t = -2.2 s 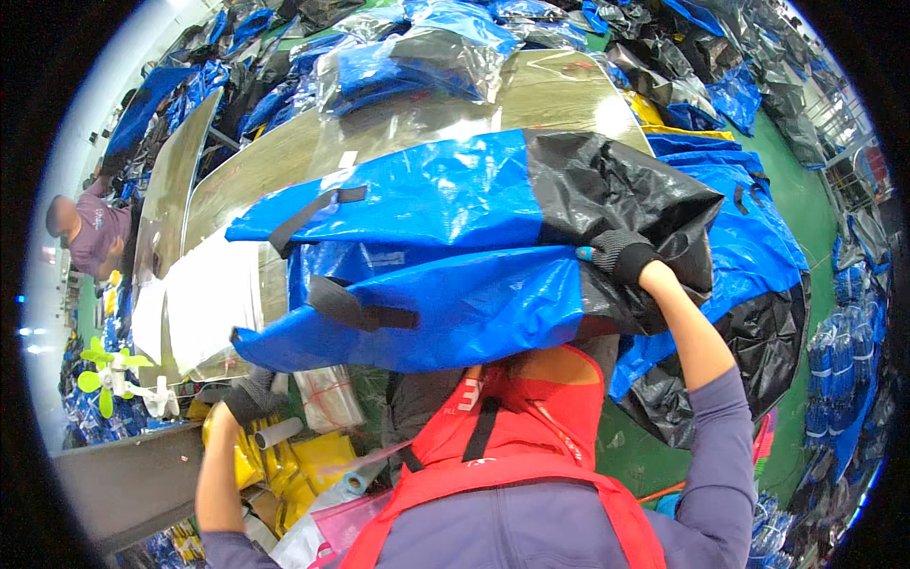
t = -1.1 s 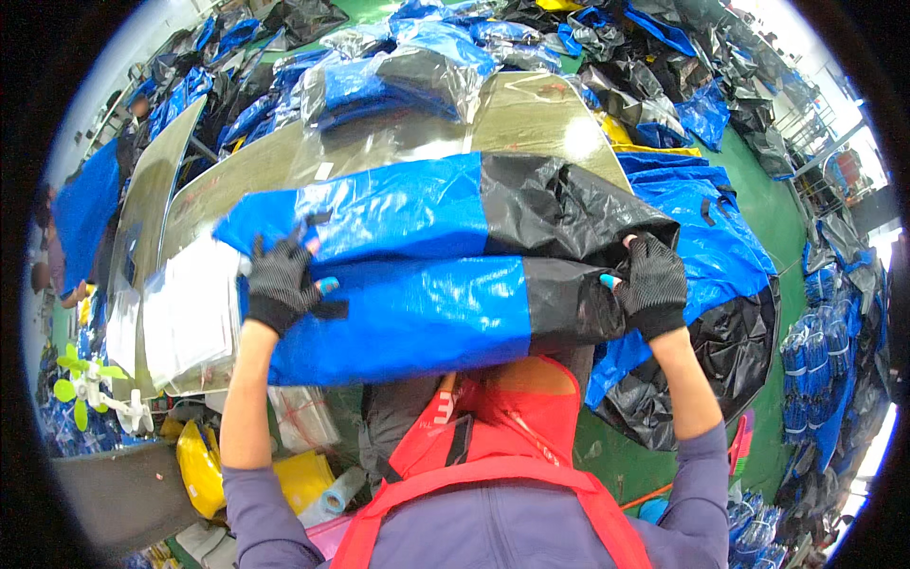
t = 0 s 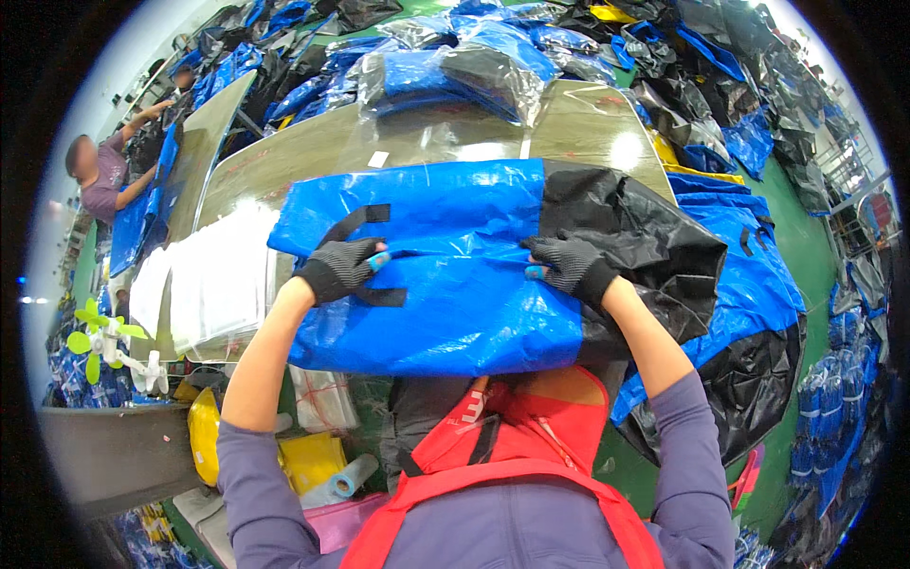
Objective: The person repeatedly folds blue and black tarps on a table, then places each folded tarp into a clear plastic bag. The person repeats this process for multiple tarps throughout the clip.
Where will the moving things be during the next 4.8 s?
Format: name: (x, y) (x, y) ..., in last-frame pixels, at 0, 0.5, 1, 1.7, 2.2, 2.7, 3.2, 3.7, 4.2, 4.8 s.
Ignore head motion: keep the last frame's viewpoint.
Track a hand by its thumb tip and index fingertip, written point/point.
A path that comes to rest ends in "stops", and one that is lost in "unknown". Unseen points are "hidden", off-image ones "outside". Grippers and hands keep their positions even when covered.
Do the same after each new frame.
blue and black tarp: (491, 263) (478, 264) (497, 270) (517, 275) (495, 258) (474, 271) (490, 285) (501, 292) (506, 286) (444, 292)
left hand: (387, 267)/(385, 250) (317, 269)/(299, 268) (301, 268)/(295, 250) (500, 286)/(520, 256) (424, 358)/(451, 321) (287, 330)/(285, 307) (381, 281)/(361, 230) (556, 330)/(551, 265) (604, 320)/(599, 252) (572, 265)/(558, 234)
right hand: (524, 272)/(522, 255) (525, 267)/(518, 244) (526, 275)/(529, 262) (557, 370)/(562, 329) (531, 216)/(546, 201) (540, 221)/(565, 214) (548, 238)/(577, 240) (599, 247)/(610, 232) (697, 285)/(712, 278) (556, 235)/(560, 223)

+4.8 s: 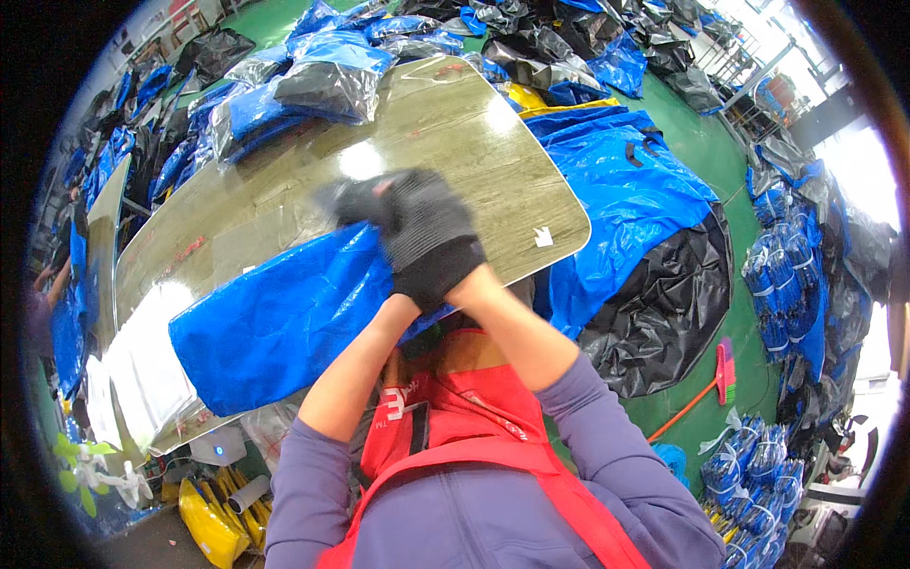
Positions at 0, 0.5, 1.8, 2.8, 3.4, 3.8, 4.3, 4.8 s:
blue and black tarp: (327, 306) (333, 317) (318, 347) (370, 274) (379, 276) (416, 208) (475, 284) (498, 285)
clear plastic bag: (304, 278) (304, 278) (304, 278) (304, 278) (304, 278) (304, 278) (304, 278) (327, 253)
clear plastic bag: hidden hidden hidden hidden hidden hidden (287, 299) (269, 287)
left hand: (445, 236)/(422, 212) (473, 288)/(464, 248) (224, 401)/(208, 399) (443, 249)/(421, 207) (372, 214)/(368, 186) (387, 283)/(357, 246) (388, 317)/(363, 278) (339, 269)/(332, 234)
right hand: (404, 214)/(406, 200) (391, 263)/(391, 213) (297, 355)/(284, 311) (351, 357)/(329, 335) (420, 326)/(417, 250) (467, 285)/(465, 240) (522, 299)/(517, 285) (550, 303)/(541, 293)

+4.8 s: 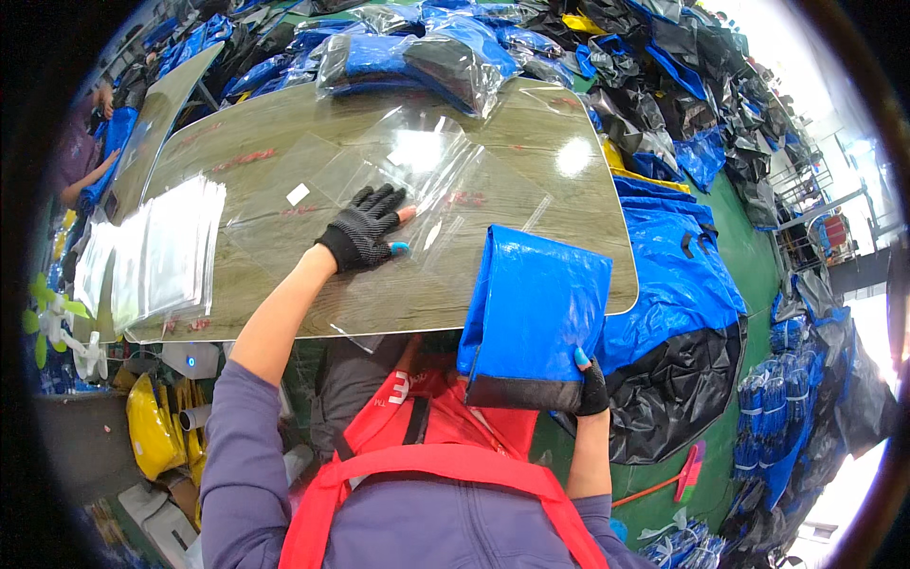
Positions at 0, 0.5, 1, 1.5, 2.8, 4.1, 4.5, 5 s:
blue and black tarp: (535, 316) (583, 319) (557, 340) (491, 343) (413, 364) (419, 374) (445, 375) (434, 377)
clear plastic bag: (391, 220) (422, 227) (431, 232) (430, 222) (407, 235) (429, 292) (454, 265) (436, 313)
left hand: (397, 241)/(404, 205) (475, 294)/(477, 249) (462, 271)/(460, 260) (456, 270)/(449, 264) (360, 299)/(356, 288) (376, 406)/(367, 360) (363, 357)/(358, 330) (348, 369)/(354, 346)
right hand: (577, 350)/(569, 338) (623, 343)/(611, 334) (606, 346)/(600, 339) (545, 367)/(538, 341) (476, 299)/(495, 307) (465, 408)/(481, 355) (513, 366)/(496, 369) (489, 422)/(478, 401)

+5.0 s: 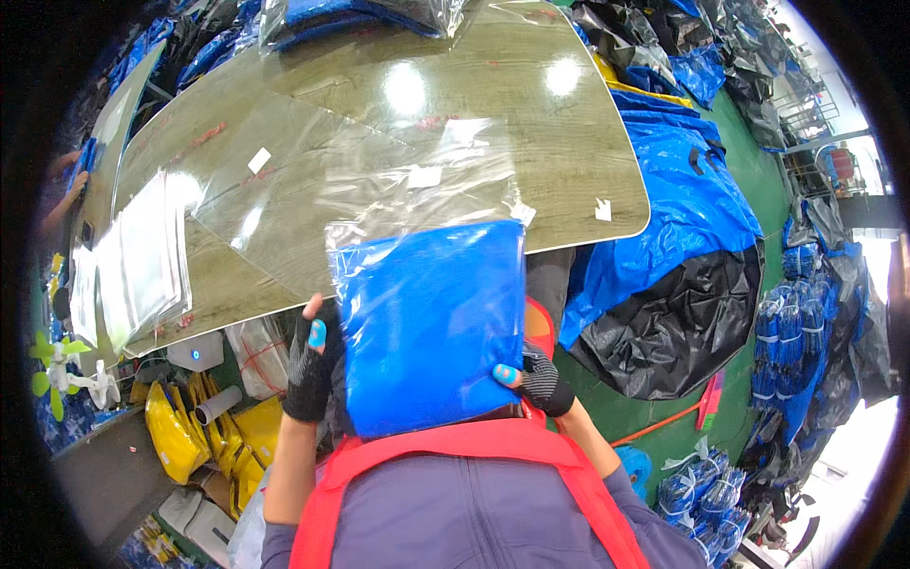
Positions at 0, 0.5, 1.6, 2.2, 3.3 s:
clear plastic bag: (424, 256) (415, 241) (425, 274) (428, 296) (424, 317)
left hand: (336, 334)/(341, 307) (391, 409)/(360, 350) (352, 352)/(351, 317) (369, 339)/(362, 302) (350, 366)/(352, 332)
right hand: (497, 372)/(484, 346) (482, 401)/(487, 335) (495, 365)/(480, 339) (488, 342)/(478, 312) (525, 306)/(474, 302)

